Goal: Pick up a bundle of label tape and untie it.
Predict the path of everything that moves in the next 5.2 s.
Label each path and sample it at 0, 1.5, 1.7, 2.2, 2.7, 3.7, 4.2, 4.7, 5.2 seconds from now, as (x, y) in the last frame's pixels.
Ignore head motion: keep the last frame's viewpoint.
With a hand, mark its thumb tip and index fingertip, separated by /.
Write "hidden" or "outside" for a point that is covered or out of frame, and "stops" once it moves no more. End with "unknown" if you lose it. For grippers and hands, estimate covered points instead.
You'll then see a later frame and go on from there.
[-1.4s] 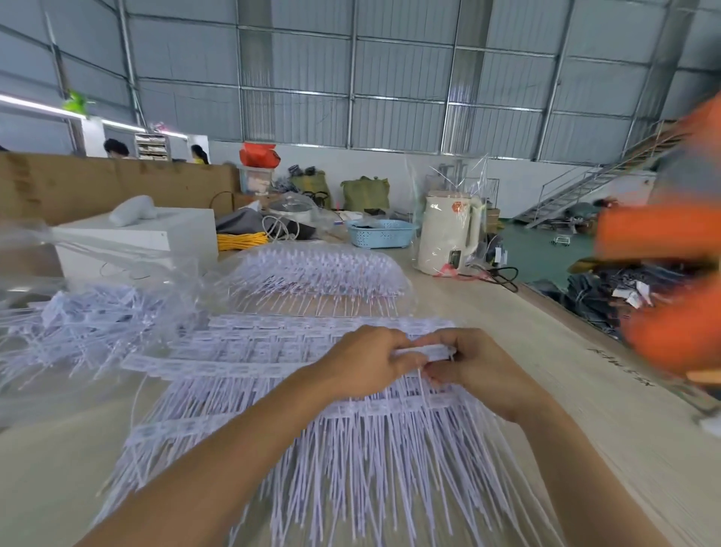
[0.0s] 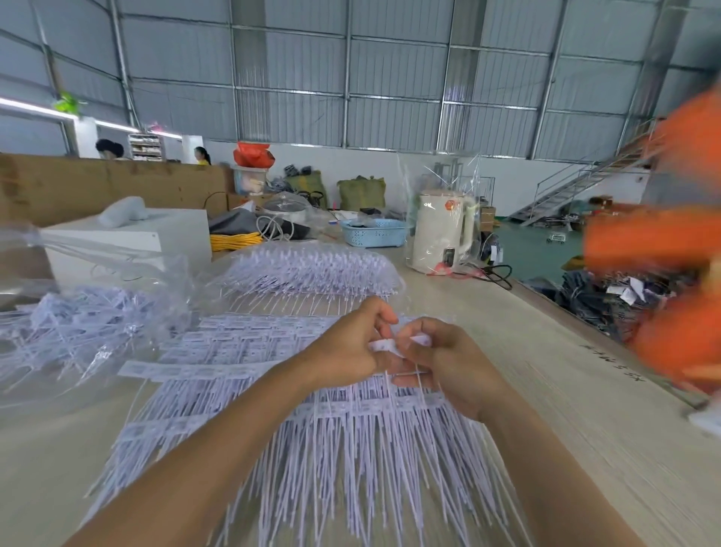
white label tag strip: (268, 369) (246, 376) (245, 378) (213, 383) (296, 371) (317, 375) (314, 371) (304, 373) hidden
small bunch of white label tags: hidden (406, 344) (402, 344) (397, 345) (448, 311) (396, 344) (450, 320) (431, 329) (374, 284)
left hand: (401, 359)/(397, 322) (384, 351)/(387, 356) (391, 355)/(389, 335) (380, 352)/(355, 373) (366, 347)/(377, 349) (379, 351)/(362, 369) (365, 350)/(363, 369) (390, 345)/(380, 324) (379, 310)/(392, 319)
right hand: (394, 341)/(393, 341) (397, 333)/(391, 343) (375, 337)/(374, 346) (377, 340)/(372, 351) (446, 307)/(441, 307) (379, 341)/(374, 341) (432, 320)/(425, 327) (411, 306)/(403, 311) (386, 253)/(389, 252)

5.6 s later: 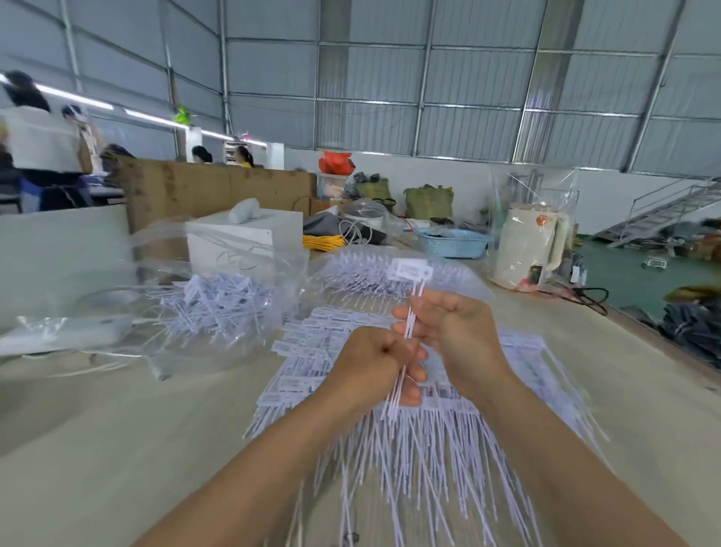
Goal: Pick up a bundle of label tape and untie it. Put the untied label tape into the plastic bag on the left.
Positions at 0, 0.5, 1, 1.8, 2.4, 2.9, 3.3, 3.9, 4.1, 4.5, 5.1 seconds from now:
white label tag strip: hidden hidden hidden (387, 376) (431, 389) (441, 354) (439, 353) (447, 360) (436, 355) (430, 358) (439, 361)
small bunch of white label tags: hidden hidden hidden hidden hidden hidden (517, 333) (481, 348) (474, 360) (537, 326) (475, 358)
left hand: (413, 338)/(427, 358) (210, 325)/(217, 348) (209, 281)/(208, 294) (405, 368)/(392, 369) (448, 395)/(430, 382) (456, 347)/(453, 368) (444, 354)/(447, 372) (460, 366)/(440, 384) (455, 355)/(441, 374) (448, 349)/(435, 370) (460, 372)/(459, 350)
right hand: (411, 299)/(406, 300) (236, 335)/(236, 321) (209, 319)/(204, 309) (458, 350)/(453, 348) (461, 376)/(452, 383) (458, 348)/(461, 360) (504, 330)/(511, 336) (462, 348)/(455, 338) (459, 359)/(449, 364) (521, 324)/(514, 332) (452, 353)/(450, 357)

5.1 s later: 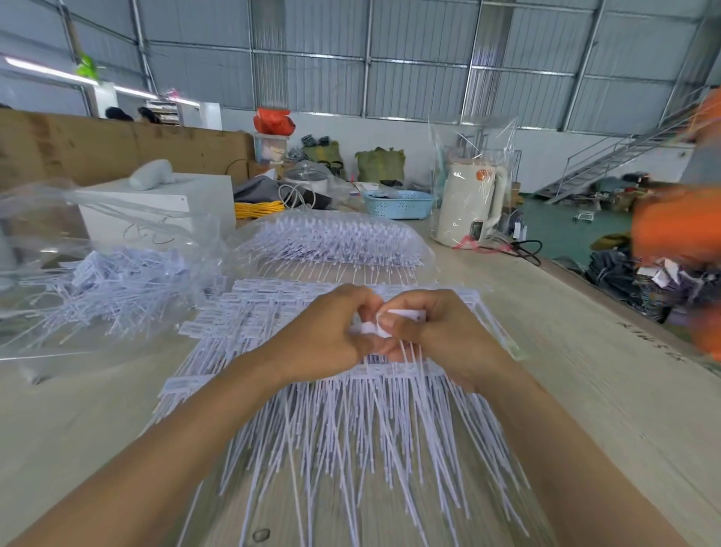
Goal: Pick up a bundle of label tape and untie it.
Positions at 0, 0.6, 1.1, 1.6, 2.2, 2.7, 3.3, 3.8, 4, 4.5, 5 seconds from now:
white label tag strip: (365, 328) (365, 327) (363, 327) (369, 325) (361, 323) (369, 319) (361, 323) (365, 306) (367, 307) (351, 284) hidden
small bunch of white label tags: (402, 321) (402, 321) (423, 315) (408, 317) (403, 314) (438, 309) (408, 316) (405, 302) (404, 303) (504, 288) (385, 316)
left hand: (388, 337)/(387, 315) (377, 314)/(371, 341) (360, 344)/(376, 348) (385, 335)/(376, 326) (380, 312)/(374, 330) (380, 332)/(382, 338) (392, 342)/(381, 301) (378, 296)/(383, 301) (381, 299)/(382, 307) (365, 282)/(378, 281) (371, 292)/(382, 276)
right hand: (378, 318)/(375, 323) (390, 316)/(386, 325) (406, 311)/(406, 313) (382, 315)/(383, 318) (387, 313)/(384, 311) (418, 295)/(413, 297) (380, 313)/(382, 318) (382, 296)/(382, 292) (384, 297)/(381, 296) (500, 239)/(484, 235) (370, 285)/(365, 277)

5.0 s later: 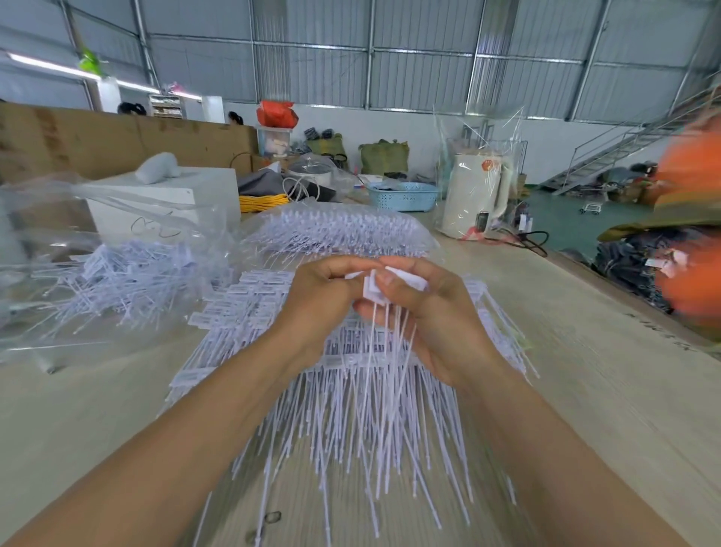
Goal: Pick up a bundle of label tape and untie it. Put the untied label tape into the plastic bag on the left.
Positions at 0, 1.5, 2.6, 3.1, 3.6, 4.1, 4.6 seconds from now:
white label tag strip: hidden hidden hidden hidden (353, 281) (355, 284) (298, 226)
left hand: (378, 281)/(388, 265) (16, 280)/(21, 306) (229, 288)/(208, 295) (403, 379)/(385, 355) (407, 275)/(397, 272) (405, 293)/(387, 285) (432, 241)/(432, 227)
right hand: (377, 274)/(371, 266) (82, 314)/(95, 279) (265, 315)/(259, 307) (467, 336)/(460, 333) (460, 332)/(459, 334) (468, 318)/(465, 324) (510, 262)/(492, 267)

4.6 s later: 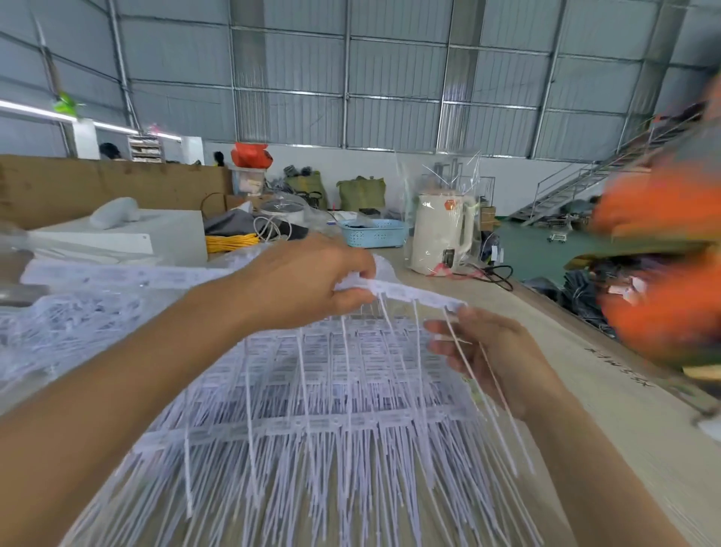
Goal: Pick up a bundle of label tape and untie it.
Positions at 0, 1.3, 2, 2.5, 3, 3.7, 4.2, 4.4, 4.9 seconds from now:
white label tag strip: (237, 279) (196, 434) (185, 435) (200, 410) (155, 438) (146, 441) (136, 433) (89, 452) (127, 445)
small bunch of white label tags: hidden hidden (391, 370) (393, 368) (450, 319) (381, 363) (374, 357) (364, 349) (347, 371)
left hand: (374, 292)/(375, 276) (392, 352)/(389, 387) (392, 385)/(388, 347) (369, 367)/(352, 400) (355, 376)/(335, 410) (363, 391)/(354, 367) (347, 355)/(327, 388) (338, 355)/(309, 381) (353, 392)/(337, 395)
right hand: (458, 307)/(442, 312) (401, 355)/(393, 361) (377, 369)/(382, 372) (373, 366)/(368, 379) (444, 310)/(441, 317) (359, 358)/(356, 366) (363, 352)/(357, 363) (372, 335)/(368, 349) (334, 360)/(333, 371)

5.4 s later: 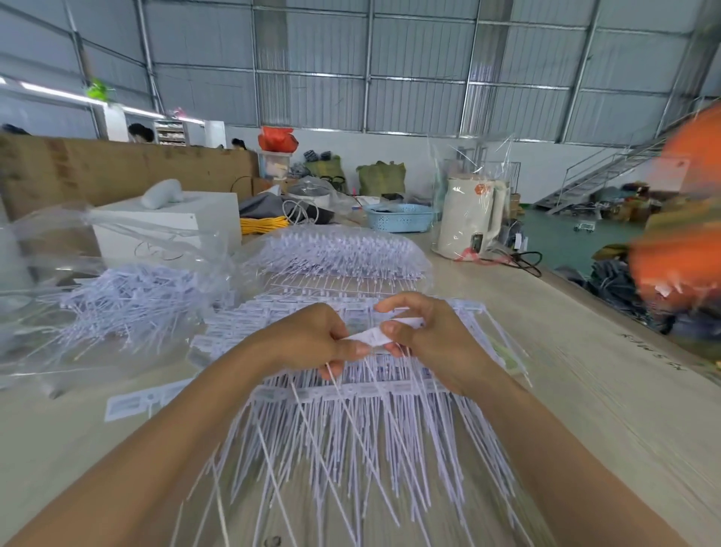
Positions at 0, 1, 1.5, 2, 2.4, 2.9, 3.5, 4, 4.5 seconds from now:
white label tag strip: (186, 391) (230, 362) (239, 354) (249, 348) (241, 359) (168, 410) stops
small bunch of white label tags: (403, 326) (403, 325) (414, 315) (414, 321) (475, 287) (423, 291) (302, 279) hidden hidden
left hand: (373, 346)/(353, 365) (388, 340)/(394, 341) (376, 337)/(360, 352) (376, 315)/(365, 345) (368, 335)/(344, 365) (422, 299)/(433, 331) (287, 319)/(296, 352) (30, 324)/(22, 361) (139, 287)/(140, 291)
right hand: (382, 323)/(375, 316) (385, 323)/(387, 324) (396, 315)/(394, 307) (400, 320)/(396, 314) (465, 284)/(465, 271) (416, 279)/(415, 268) (315, 266)/(307, 248) (97, 307)/(117, 279) (161, 360)/(149, 360)

